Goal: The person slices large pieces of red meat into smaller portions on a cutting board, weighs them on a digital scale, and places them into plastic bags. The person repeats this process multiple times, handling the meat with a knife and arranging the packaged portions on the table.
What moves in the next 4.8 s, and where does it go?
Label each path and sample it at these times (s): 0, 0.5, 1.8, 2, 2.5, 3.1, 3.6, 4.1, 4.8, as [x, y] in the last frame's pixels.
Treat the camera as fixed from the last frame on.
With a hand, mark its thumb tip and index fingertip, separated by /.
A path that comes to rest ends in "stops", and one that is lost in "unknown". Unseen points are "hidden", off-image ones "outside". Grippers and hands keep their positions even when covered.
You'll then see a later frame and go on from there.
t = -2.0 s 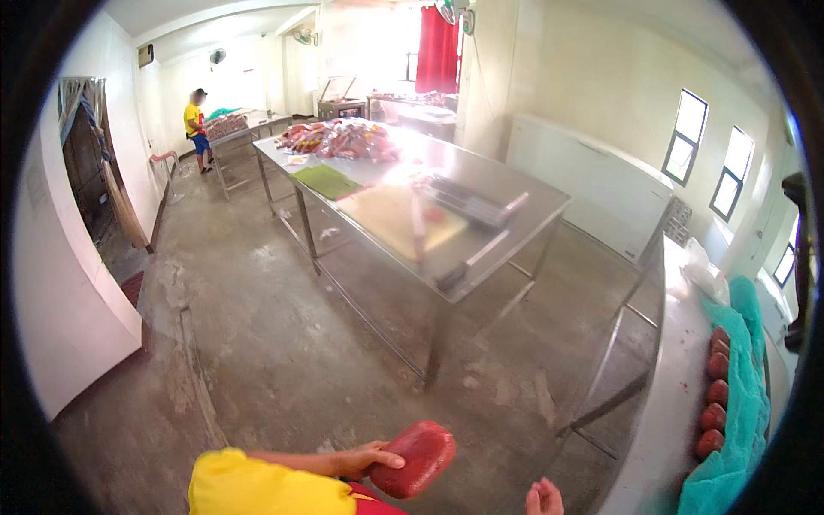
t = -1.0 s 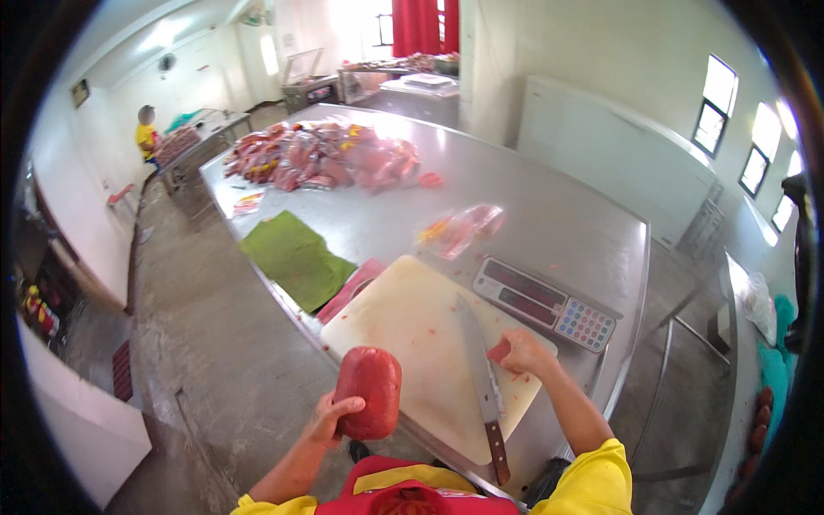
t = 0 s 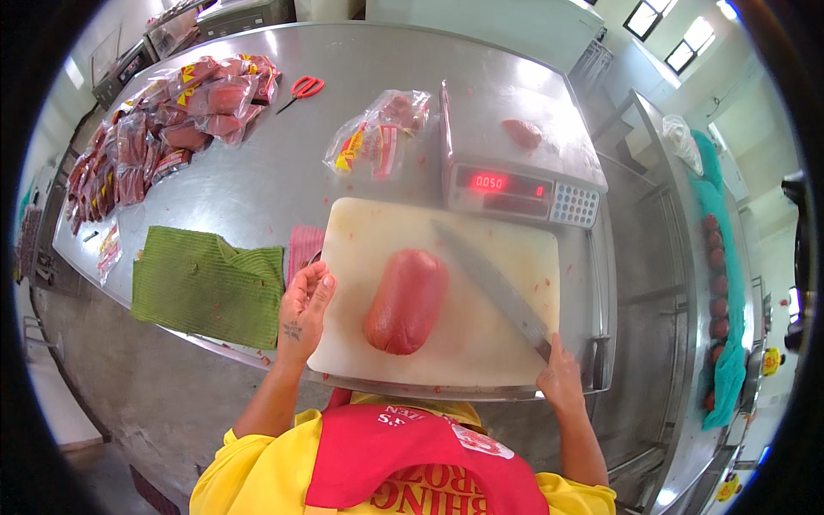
large red meat loaf: [406, 303] [406, 303] [404, 295] [400, 296] [394, 323] [390, 323] [389, 324] [385, 327] [377, 322]
long knife with dark handle: [500, 291] [492, 361] [397, 291] [387, 279] [406, 288] [444, 371] [384, 305] [402, 353] [514, 275]
small red meat wedge: hidden hidden hidden hidden hidden hidden [415, 265] [415, 265] [419, 290]
left hand: [330, 279]/[328, 267] [351, 283]/[347, 275] [390, 298]/[371, 289] [400, 343]/[367, 294] [413, 341]/[387, 296] [394, 329]/[388, 313] [393, 330]/[385, 314] [389, 329]/[381, 317] [400, 304]/[409, 267]
right hand: [547, 369]/[556, 343] [522, 437]/[535, 429] [443, 364]/[465, 362] [432, 352]/[450, 355] [458, 358]/[473, 358] [524, 452]/[550, 448] [440, 368]/[460, 368] [477, 425]/[501, 422] [535, 375]/[535, 384]

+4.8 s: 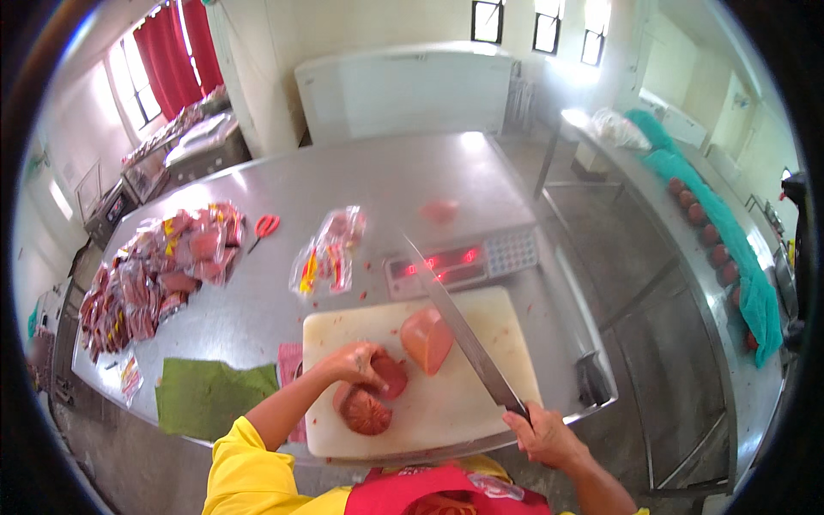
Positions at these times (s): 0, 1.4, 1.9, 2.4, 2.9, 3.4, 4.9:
long knife with dark handle: [466, 337] [414, 455] [350, 396] [400, 445] [354, 402] [397, 441] [388, 439]
small red meat wedge: [389, 375] [400, 220] stops
left hand: [380, 390]/[381, 358] [363, 418]/[350, 408] [363, 418]/[349, 408] [359, 421]/[351, 410] [361, 419]/[348, 410] [354, 421]/[348, 415] [350, 433]/[341, 421]
right hand: [506, 417]/[518, 425] [516, 502]/[535, 491] [400, 444]/[421, 443] [488, 505]/[514, 493] [401, 448]/[423, 448] [478, 503]/[507, 493] [457, 498]/[485, 490]

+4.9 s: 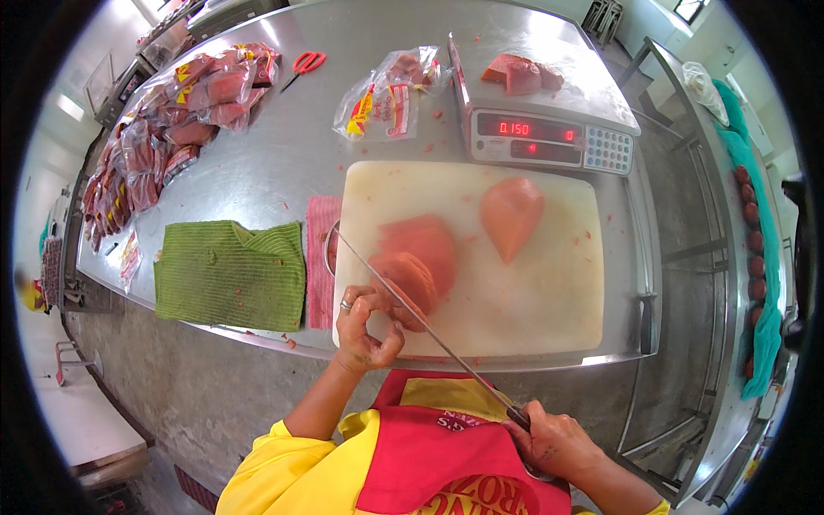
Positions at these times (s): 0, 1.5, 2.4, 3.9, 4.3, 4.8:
large red meat loaf: [402, 303] [391, 313] [519, 66] hidden hidden hidden
long knife with dark handle: [431, 333] [576, 274] [548, 304] [575, 280] stops
broad red meat slice: [427, 255] [427, 255] hidden [418, 247] [542, 153] [640, 154]
round red meat slice: hidden hidden hidden [302, 228] [567, 27] [567, 27]
left hand: [392, 323]/[384, 308] [392, 329]/[395, 302] [533, 63]/[510, 44] [323, 228]/[322, 217] [470, 49]/[462, 29] [405, 109]/[397, 102]
right hand: [503, 426]/[530, 419] [582, 377]/[580, 390] [580, 387]/[590, 373] [429, 262]/[423, 230] [550, 159]/[535, 150] [646, 169]/[634, 152]

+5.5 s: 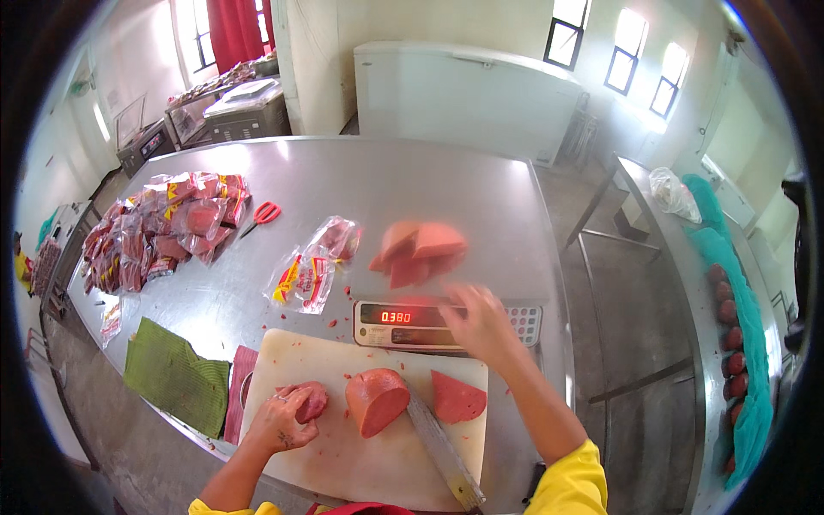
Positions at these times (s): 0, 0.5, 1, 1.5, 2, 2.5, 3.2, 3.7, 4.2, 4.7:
round red meat slice: [400, 237] [400, 237] [400, 237] [400, 237] [404, 217] [490, 350] [480, 252] [480, 252] [486, 254] [355, 261]
thick red meat slice: hidden [448, 236] [499, 336] [474, 270] [485, 248] [485, 248] hidden hidden hidden hidden
left hand: [313, 423]/[309, 391] [313, 414]/[307, 392] [309, 415]/[304, 389] [315, 413]/[314, 393] [318, 415]/[313, 394] [331, 381]/[329, 364] [387, 287]/[379, 275] [282, 407]/[275, 397] [298, 290]/[312, 295] [349, 234]/[369, 228]
right hand: [445, 310]/[450, 288] [451, 207]/[457, 213] [515, 298]/[519, 313] [482, 239]/[482, 239] [394, 219]/[401, 211] [507, 344]/[498, 326] [539, 276]/[540, 258] [523, 369]/[526, 351] [491, 227]/[504, 221] [348, 245]/[359, 233]

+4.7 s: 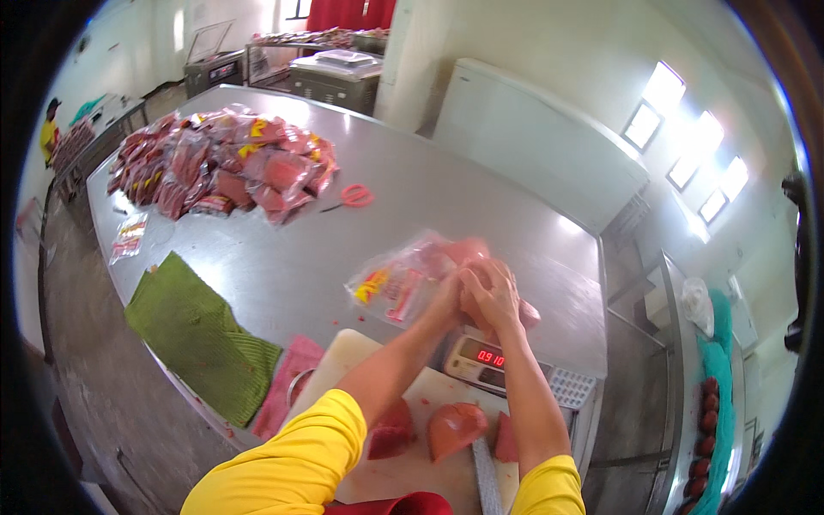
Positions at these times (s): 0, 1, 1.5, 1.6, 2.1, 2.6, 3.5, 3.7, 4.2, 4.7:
teardrop-shaped half meat loaf: [457, 430] [457, 430] [457, 430] [457, 430] [457, 430] [457, 430] [457, 430] [457, 430] [456, 432] [422, 402]
pointed red meat slice: [391, 429] [391, 429] [391, 429] [391, 429] [391, 429] [390, 416] [524, 313] stops
broad red meat slice: [506, 439] [506, 439] [506, 439] [506, 439] [506, 439] [510, 439] [500, 445] [525, 412] [538, 302] [538, 302]
round red meat slice: [474, 294] [247, 258] stops
thick red meat slice: hidden hidden [445, 282] [389, 271] [267, 304] stops
left hand: [462, 261]/[482, 262] [211, 245]/[217, 247] [170, 264]/[173, 261] [170, 264]/[174, 259] [241, 315]/[246, 303] [391, 446]/[381, 386] [487, 260]/[471, 255] [411, 307]/[403, 304] [458, 429]/[447, 394] [409, 391]/[418, 371]
right hand: [468, 274]/[476, 264] [490, 261]/[513, 271] [444, 291]/[456, 281] [384, 272]/[392, 265] [515, 400]/[533, 388] [492, 457]/[521, 432] [498, 466]/[506, 436] [528, 421]/[529, 412] [530, 471]/[546, 454] outside

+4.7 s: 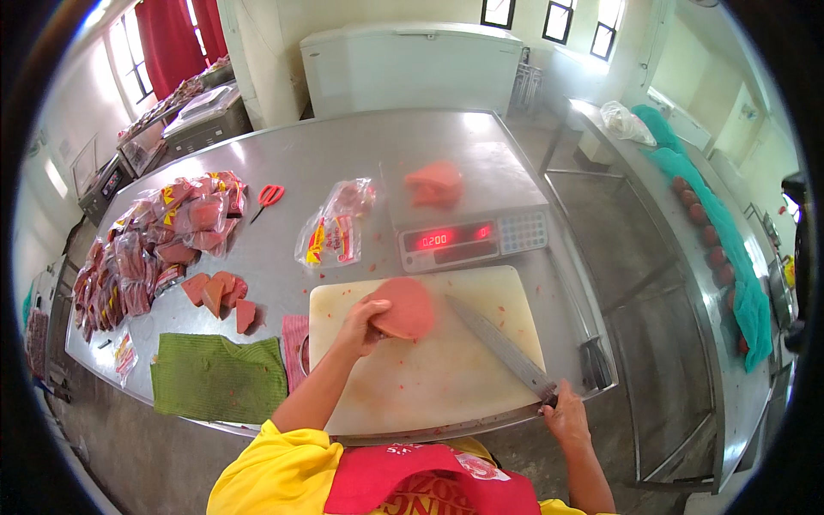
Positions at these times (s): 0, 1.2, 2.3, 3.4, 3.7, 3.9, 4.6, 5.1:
long knife with dark handle: [503, 348] [438, 418] [507, 340] [424, 419] [427, 421] [383, 387] [405, 411] [377, 361]
teardrop-shaped half meat loaf: [403, 309] [375, 385] [374, 387] [373, 388] [374, 388] [373, 392] stops
small triangular meat slice: hidden hidden [417, 261] [413, 190] stops
left hand: [384, 304]/[386, 289] [387, 397]/[380, 387] [406, 274]/[412, 265] [384, 395]/[375, 384] [383, 397]/[375, 387] [382, 399]/[374, 388] [379, 399]/[368, 387] [367, 382]/[356, 368]
right hand: [543, 412]/[559, 388] [517, 457]/[543, 460] [536, 402]/[523, 433] [506, 468]/[531, 473] [506, 462]/[533, 468] [436, 419]/[460, 432] [483, 457]/[510, 464] [433, 388]/[450, 424]

